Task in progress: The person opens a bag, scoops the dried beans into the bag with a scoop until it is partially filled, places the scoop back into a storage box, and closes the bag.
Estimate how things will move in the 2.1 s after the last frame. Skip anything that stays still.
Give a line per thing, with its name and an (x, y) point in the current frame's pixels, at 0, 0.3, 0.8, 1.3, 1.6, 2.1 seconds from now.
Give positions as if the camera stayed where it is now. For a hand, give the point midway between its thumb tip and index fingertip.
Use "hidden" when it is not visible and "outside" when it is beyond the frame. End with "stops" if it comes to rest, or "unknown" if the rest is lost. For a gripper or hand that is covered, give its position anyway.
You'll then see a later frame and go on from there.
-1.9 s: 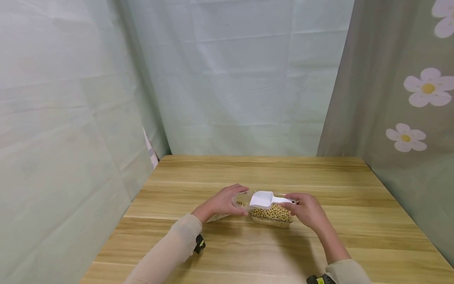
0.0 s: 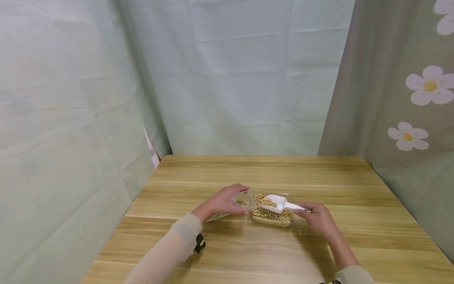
white plastic scoop: (279, 204) (282, 202) (276, 199) (261, 200) (262, 200) (278, 199)
right hand: (288, 208) (291, 206) (285, 204) (269, 203) (269, 202) (285, 202)

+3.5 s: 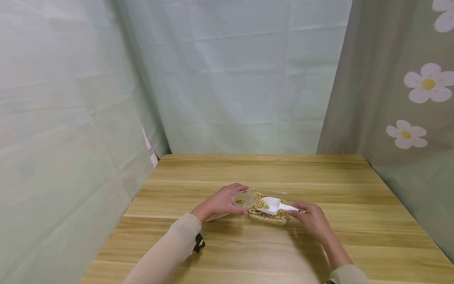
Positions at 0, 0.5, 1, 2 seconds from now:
white plastic scoop: (274, 206) (281, 202) (267, 199) (271, 198)
right hand: (281, 209) (290, 205) (275, 202) (278, 201)

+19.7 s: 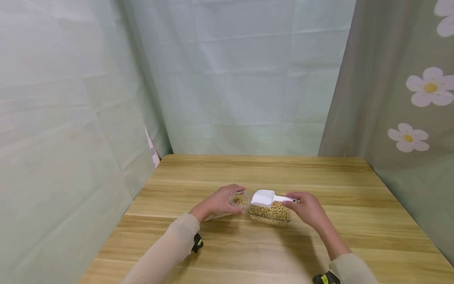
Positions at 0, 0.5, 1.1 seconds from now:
white plastic scoop: (269, 198) (280, 207) (275, 208)
right hand: (275, 202) (287, 209) (280, 208)

